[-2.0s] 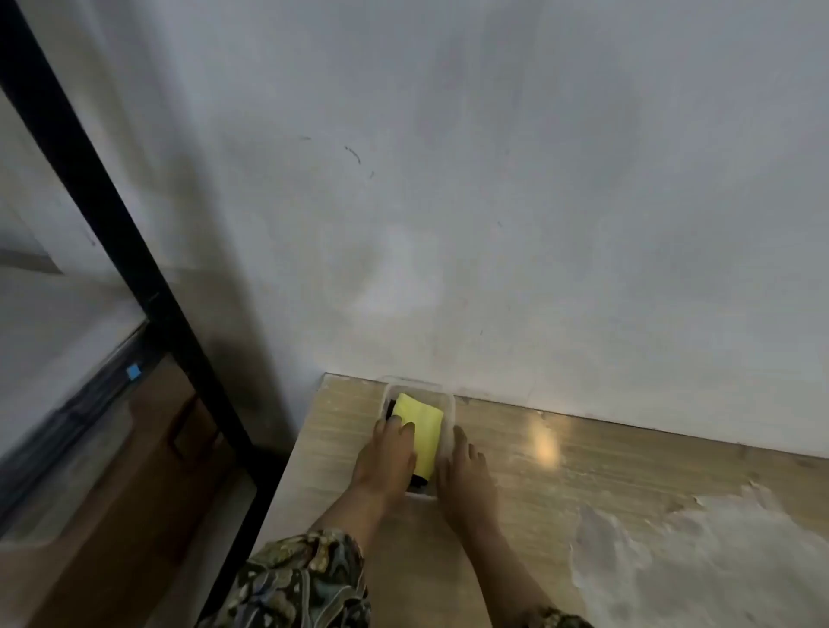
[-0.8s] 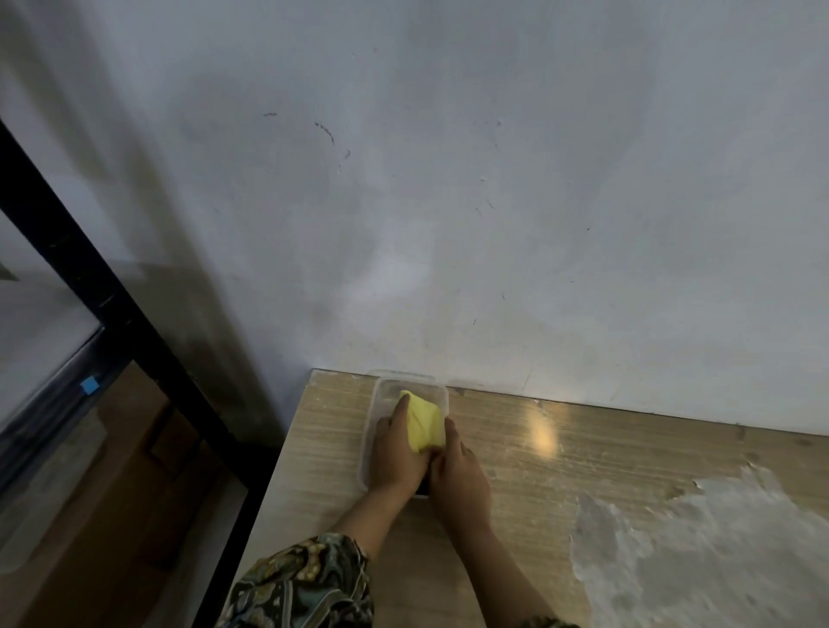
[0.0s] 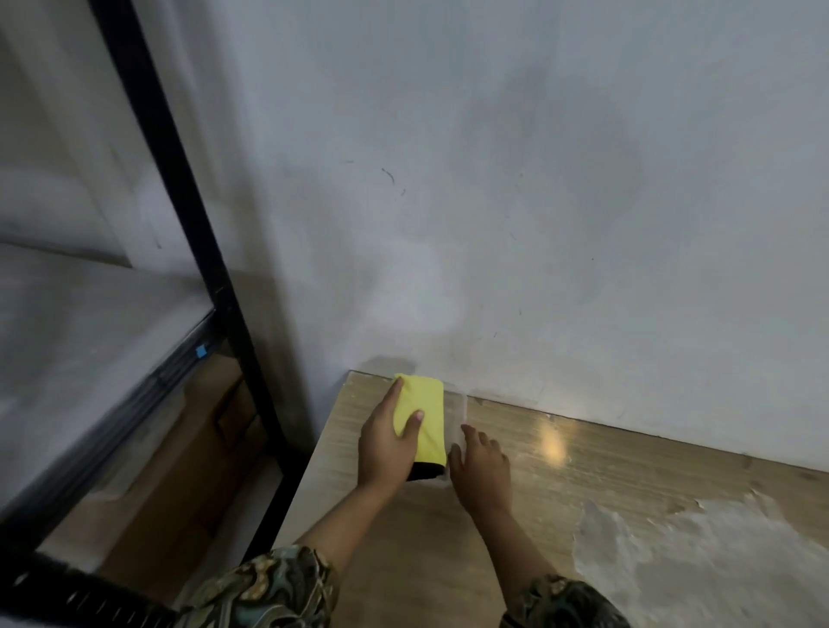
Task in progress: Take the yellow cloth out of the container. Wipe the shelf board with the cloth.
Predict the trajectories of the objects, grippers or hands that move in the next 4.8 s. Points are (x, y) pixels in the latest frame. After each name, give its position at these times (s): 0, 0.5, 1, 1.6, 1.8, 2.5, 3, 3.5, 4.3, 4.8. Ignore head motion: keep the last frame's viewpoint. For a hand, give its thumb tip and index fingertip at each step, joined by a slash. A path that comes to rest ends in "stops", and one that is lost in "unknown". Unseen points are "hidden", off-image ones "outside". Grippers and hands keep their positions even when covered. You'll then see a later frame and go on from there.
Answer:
yellow cloth with black trim: (421, 423) outside outside outside outside outside outside outside outside outside
left hand: (419, 410)/(398, 377) outside/(259, 571) outside outside outside outside outside outside outside outside
right hand: (455, 442)/(464, 422) (362, 581)/(365, 563) outside outside outside outside outside outside outside outside

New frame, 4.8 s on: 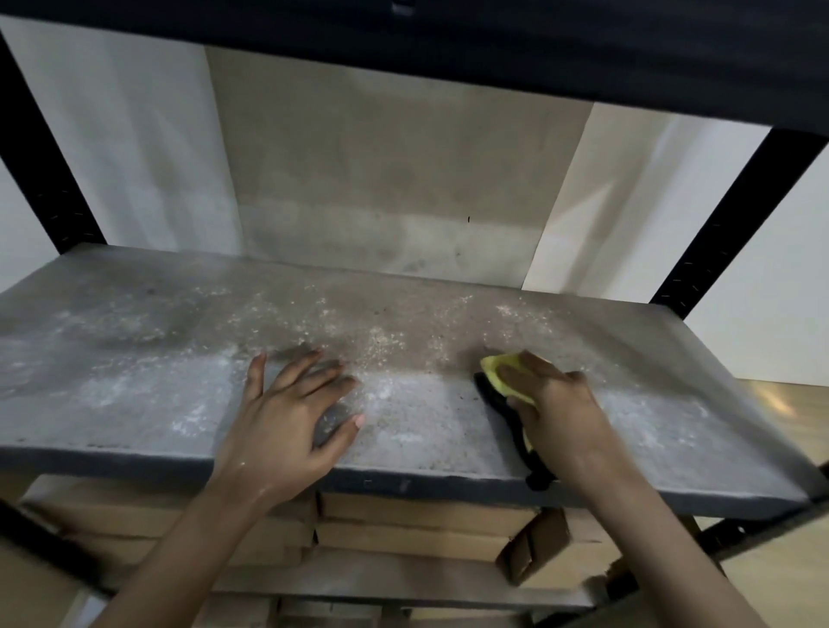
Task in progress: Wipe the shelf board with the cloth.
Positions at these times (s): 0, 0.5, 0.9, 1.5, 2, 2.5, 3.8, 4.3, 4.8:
yellow cloth with black trim: (513, 392) (521, 379) (485, 391) (478, 370) (432, 339) (414, 310) (530, 315) (544, 366) (505, 393)
right hand: (513, 397)/(491, 366) (533, 387)/(497, 350) (479, 410)/(467, 381) (467, 387)/(460, 363) (432, 356)/(423, 331) (410, 323)/(398, 301) (523, 326)/(517, 306) (543, 383)/(532, 357) (513, 406)/(489, 379)

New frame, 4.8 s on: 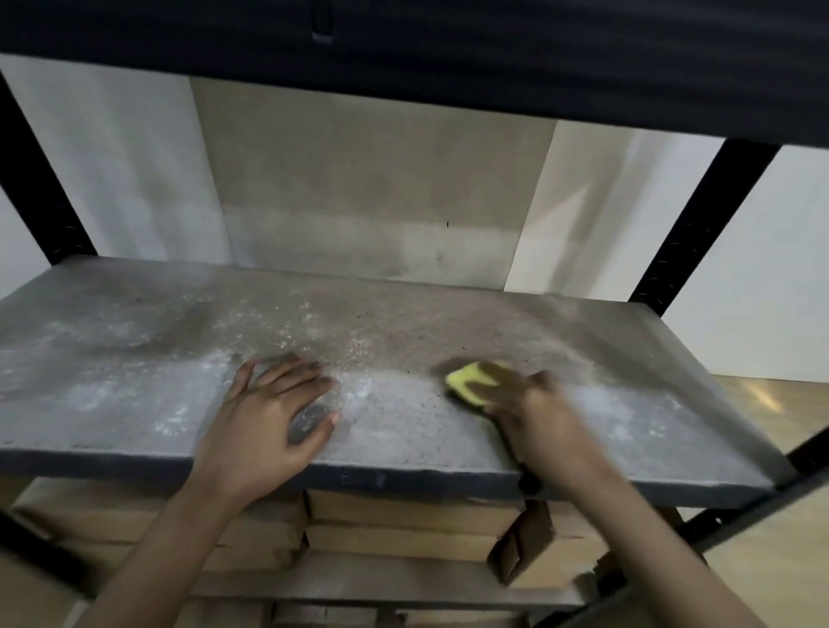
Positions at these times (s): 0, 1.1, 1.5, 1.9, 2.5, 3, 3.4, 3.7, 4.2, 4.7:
yellow cloth with black trim: (479, 390) (596, 421) (584, 399) (699, 381) (703, 355) (708, 354) (627, 347) (575, 327) (583, 313) (612, 305)
left hand: (335, 414)/(333, 386) (516, 441)/(498, 396) (506, 442)/(488, 411) (511, 437)/(487, 413) (505, 438)/(482, 416) (505, 437)/(481, 418) (504, 436)/(480, 416) (503, 440)/(483, 415) (503, 444)/(489, 412) (506, 435)/(486, 410)
right hand: (487, 402)/(464, 377) (590, 436)/(573, 396) (587, 425)/(563, 392) (734, 404)/(693, 381) (726, 385)/(700, 352) (726, 374)/(706, 358) (630, 356)/(626, 337) (584, 345)/(566, 323) (596, 333)/(578, 307) (625, 318)/(606, 306)

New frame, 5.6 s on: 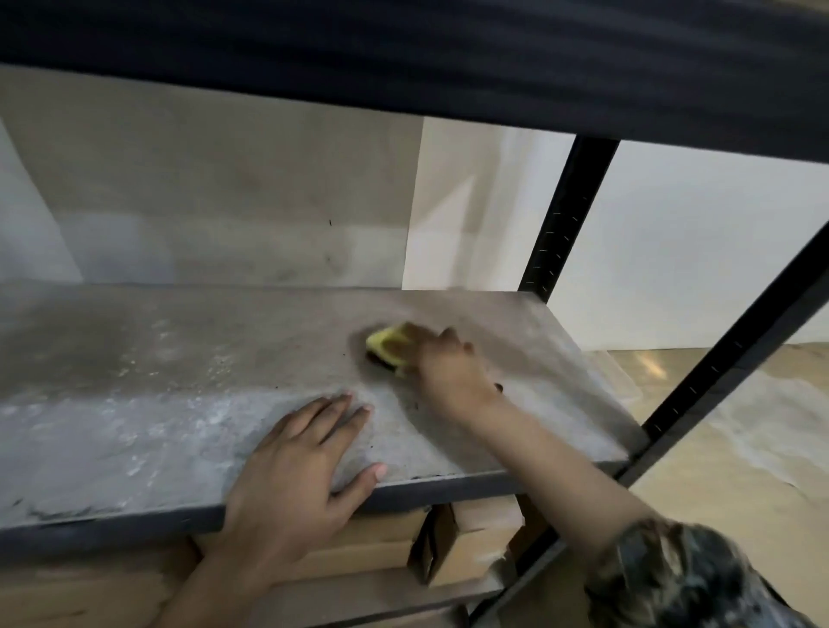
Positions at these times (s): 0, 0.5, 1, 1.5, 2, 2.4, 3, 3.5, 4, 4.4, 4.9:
yellow cloth with black trim: (392, 348) (466, 339) (576, 339) (588, 336) (539, 309) (445, 305) (488, 265) (460, 304) (572, 301) (550, 340) (548, 369)
right hand: (406, 355)/(397, 324) (487, 361)/(476, 347) (591, 365)/(573, 339) (600, 349)/(595, 348) (551, 325)/(541, 310) (453, 320)/(431, 297) (499, 274)/(477, 242) (467, 324)/(452, 301) (581, 318)/(568, 309) (552, 364)/(542, 335) (506, 389)/(511, 355)

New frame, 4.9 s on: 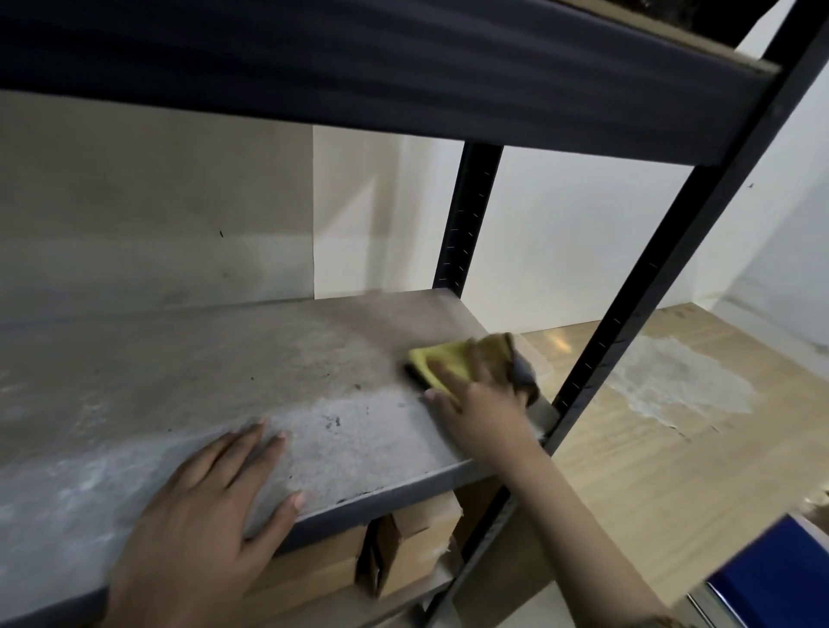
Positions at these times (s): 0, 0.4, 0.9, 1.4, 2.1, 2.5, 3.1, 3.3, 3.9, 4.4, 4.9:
yellow cloth with black trim: (464, 364) (411, 392) (403, 372) (240, 407) (221, 427) (176, 456) (144, 462) (115, 486) (20, 511) outside outside
left hand: (300, 482)/(277, 456) (295, 479)/(277, 459) (215, 514)/(209, 479) (118, 535)/(108, 486) (322, 423)/(275, 384) (217, 476)/(217, 401) (178, 478)/(169, 400) (143, 498)/(148, 431) (36, 525)/(60, 448) outside outside
right hand: (426, 389)/(429, 355) (371, 416)/(362, 371) (381, 397)/(398, 352) (242, 429)/(233, 390) (348, 403)/(339, 403) (300, 422)/(290, 395) (254, 428)/(247, 399) (261, 437)/(255, 410) (171, 469)/(179, 441) (186, 470)/(187, 445) (193, 468)/(194, 457)

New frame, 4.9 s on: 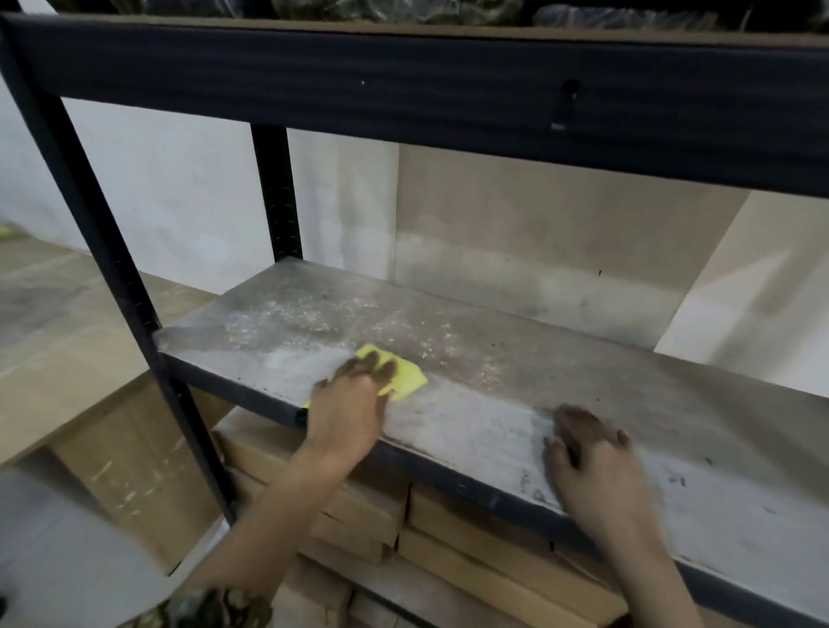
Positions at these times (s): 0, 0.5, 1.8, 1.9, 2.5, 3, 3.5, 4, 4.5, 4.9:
yellow cloth with black trim: (382, 377) (554, 435) (556, 382) (555, 380) (570, 379) (385, 284) (411, 322) (475, 445) (477, 436) (473, 382)
left hand: (387, 386)/(396, 353) (547, 446)/(579, 421) (546, 386)/(574, 361) (551, 393)/(577, 368) (553, 372)/(575, 357) (374, 288)/(383, 272) (408, 324)/(414, 312) (465, 448)/(506, 436) (451, 434)/(500, 415) (480, 385)/(493, 372)
right hand: (556, 445)/(554, 437) (627, 460)/(620, 452) (599, 425)/(592, 412) (599, 423)/(593, 411) (603, 426)/(592, 418) (601, 427)/(599, 414) (599, 429)/(592, 420) (600, 428)/(587, 421) (619, 432)/(609, 422) (664, 464)/(657, 448)

